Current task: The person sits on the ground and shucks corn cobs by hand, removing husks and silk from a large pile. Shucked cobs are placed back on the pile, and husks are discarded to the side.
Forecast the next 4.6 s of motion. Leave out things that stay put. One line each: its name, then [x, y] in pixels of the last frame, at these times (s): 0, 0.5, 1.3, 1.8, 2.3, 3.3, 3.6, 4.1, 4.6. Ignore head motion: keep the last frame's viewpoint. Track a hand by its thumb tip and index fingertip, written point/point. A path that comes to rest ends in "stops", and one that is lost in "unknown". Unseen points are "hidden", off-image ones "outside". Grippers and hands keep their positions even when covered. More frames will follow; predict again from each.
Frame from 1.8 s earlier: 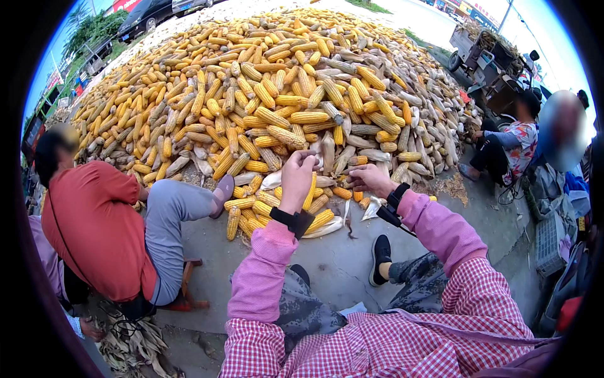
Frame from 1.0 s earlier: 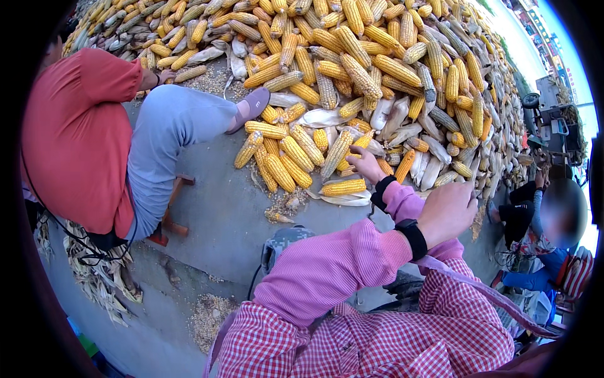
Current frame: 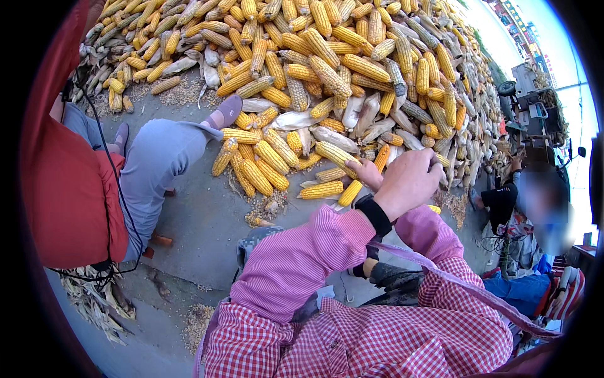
pale yellow shucked corn cob: [338, 157] [420, 165] [344, 267] hidden hidden hidden hidden hidden hidden
golden yellow shucked corn cob: [322, 190] [322, 190] [322, 190] [322, 190] [322, 190] [315, 191] [321, 180] [323, 195] [327, 246]
short dull orange corn cob: [331, 175] [331, 175] [331, 175] [331, 175] [331, 175] [323, 179] [324, 198] [326, 232] [328, 272]
left hand: [438, 165]/[431, 164] [411, 183]/[382, 181] [357, 182]/[342, 168] [374, 185]/[360, 172] [412, 222]/[410, 217] [404, 219]/[400, 212] [404, 219]/[401, 212] [405, 220]/[399, 211] [359, 173]/[340, 159]
right hand: [349, 163]/[355, 162] [426, 171]/[400, 162] [352, 257]/[355, 268] [471, 115]/[453, 108] [337, 190]/[338, 180] [328, 203]/[328, 169] [323, 197]/[332, 169] [324, 199]/[311, 206] [324, 245]/[314, 255]

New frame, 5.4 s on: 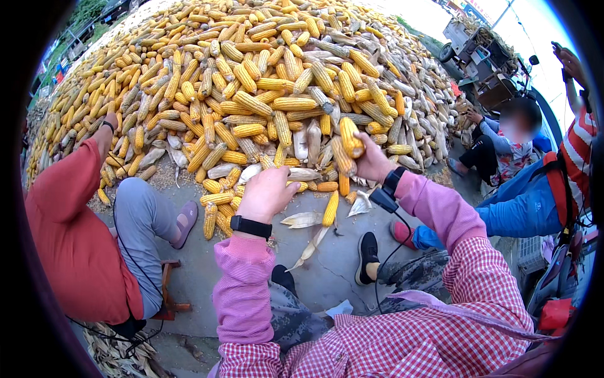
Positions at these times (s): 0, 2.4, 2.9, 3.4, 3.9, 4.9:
large ear of corn with pale husk: [303, 174] [303, 174] [303, 174] [301, 173] [296, 181] [297, 145]
left hand: [298, 186]/[283, 180] [314, 193]/[303, 186] [324, 180]/[314, 175] [310, 179]/[303, 177] [298, 163]/[291, 160] [299, 138]/[304, 145]
right hand: [356, 133]/[338, 140] [341, 232]/[342, 227] [325, 226]/[325, 226] [329, 226]/[327, 226] [353, 214]/[352, 211] [355, 216]/[355, 215]

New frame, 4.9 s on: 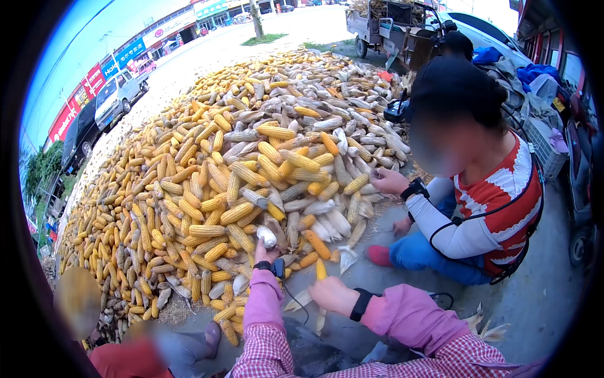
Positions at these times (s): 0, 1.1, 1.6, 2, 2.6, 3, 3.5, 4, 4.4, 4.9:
large ear of corn with pale husk: [267, 238] [284, 272] [295, 270] [304, 264] [293, 258] [286, 269] [263, 272] [270, 282] [300, 286] [300, 287]
left hand: [262, 235]/[270, 237] [297, 287]/[298, 273] [304, 284]/[290, 269] [314, 271]/[305, 258] [293, 255]/[279, 247] [269, 253]/[279, 248] [229, 253]/[244, 248] [247, 253]/[246, 248] [283, 257]/[287, 248] [279, 255]/[287, 248]
right hand: [320, 295]/[320, 293] [287, 272]/[291, 254] [303, 256]/[303, 251] [321, 237]/[316, 238] [311, 250]/[304, 249] [298, 255]/[288, 259] [296, 270]/[289, 276] [302, 279]/[301, 261] [297, 263]/[294, 250] [294, 267]/[295, 253]

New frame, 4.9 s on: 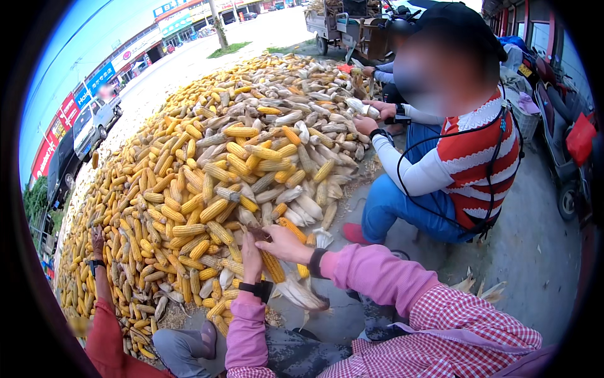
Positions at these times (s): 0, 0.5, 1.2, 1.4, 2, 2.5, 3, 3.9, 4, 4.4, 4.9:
large ear of corn with pale husk: [271, 262] [273, 257] [269, 253] [258, 252] [248, 251] [249, 244] [245, 245] [274, 229] [271, 230] [276, 227] [267, 236]
pale dry corn husk: hidden hidden hidden hidden hidden hidden hidden [233, 254] [229, 256] [240, 244] [232, 255]
left hand: [247, 233]/[255, 229] [259, 234]/[263, 228] [238, 236]/[250, 235] [226, 237]/[238, 234] [229, 236]/[239, 241] [229, 235]/[237, 234] [226, 240]/[233, 232] [206, 263]/[210, 253] [204, 262]/[210, 253] [225, 243]/[209, 241] [272, 251]/[258, 238]
right hand: [260, 240]/[260, 229] [267, 230]/[267, 227] [279, 221]/[274, 223] [284, 215]/[280, 217] [257, 260]/[254, 247] [258, 256]/[254, 239] [255, 259]/[254, 234] [276, 221]/[276, 214] [278, 219]/[277, 214] [277, 215]/[281, 213] [264, 218]/[273, 222]

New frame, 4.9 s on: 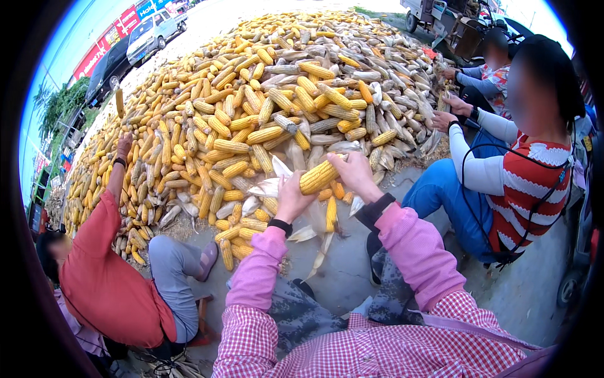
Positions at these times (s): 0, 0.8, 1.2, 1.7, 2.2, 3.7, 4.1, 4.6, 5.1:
large ear of corn with pale husk: [321, 175] [296, 149] [274, 150] [327, 160] [324, 164] [334, 154] [313, 159] [315, 157] [309, 161]
pale dry corn husk: [275, 181] [322, 206] [309, 215] hidden hidden [323, 226] [308, 212] [306, 214] [303, 218]
left hand: [318, 192]/[308, 174] [310, 174]/[311, 174] [298, 176]/[296, 173] [334, 195]/[328, 182] [337, 195]/[331, 189] [326, 192]/[321, 186] [297, 175]/[291, 169] [298, 174]/[293, 170] [296, 179]/[292, 174]
right hand: [329, 155]/[333, 162] [316, 177]/[311, 180] [300, 195]/[302, 186] [318, 158]/[331, 147] [318, 166]/[318, 155] [331, 146]/[341, 135] [317, 158]/[321, 154] [318, 156]/[326, 150] [311, 162]/[319, 155]

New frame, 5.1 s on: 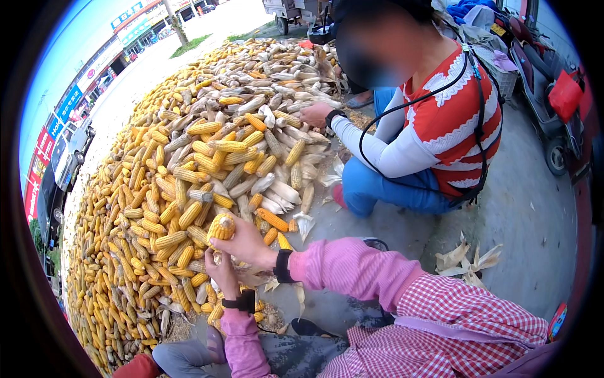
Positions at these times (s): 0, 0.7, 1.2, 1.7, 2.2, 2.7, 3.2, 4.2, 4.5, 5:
large ear of corn with pale husk: [221, 232] [225, 231] [218, 242] [215, 243] [215, 242] [202, 266] [207, 264] [209, 271] [251, 287] [324, 313]
pale dry corn husk: [251, 278] [256, 275] hidden hidden hidden [223, 290] [229, 288] [239, 308] [230, 314] [227, 312]
left hand: [224, 249]/[220, 246] [226, 249]/[221, 246] [215, 249]/[210, 242] [211, 250]/[202, 242] [200, 249]/[202, 243] [178, 266]/[187, 264] [182, 266]/[191, 267] [191, 275]/[205, 283] [184, 287]/[190, 282] [185, 285]/[190, 281]
right hand: [213, 239]/[220, 227] [218, 240]/[222, 230] [214, 249]/[220, 225] [209, 252]/[219, 234] [217, 245]/[216, 243] [209, 272]/[210, 260] [210, 278]/[214, 264] [215, 279]/[220, 272] [254, 294]/[259, 279] [326, 316]/[325, 307]

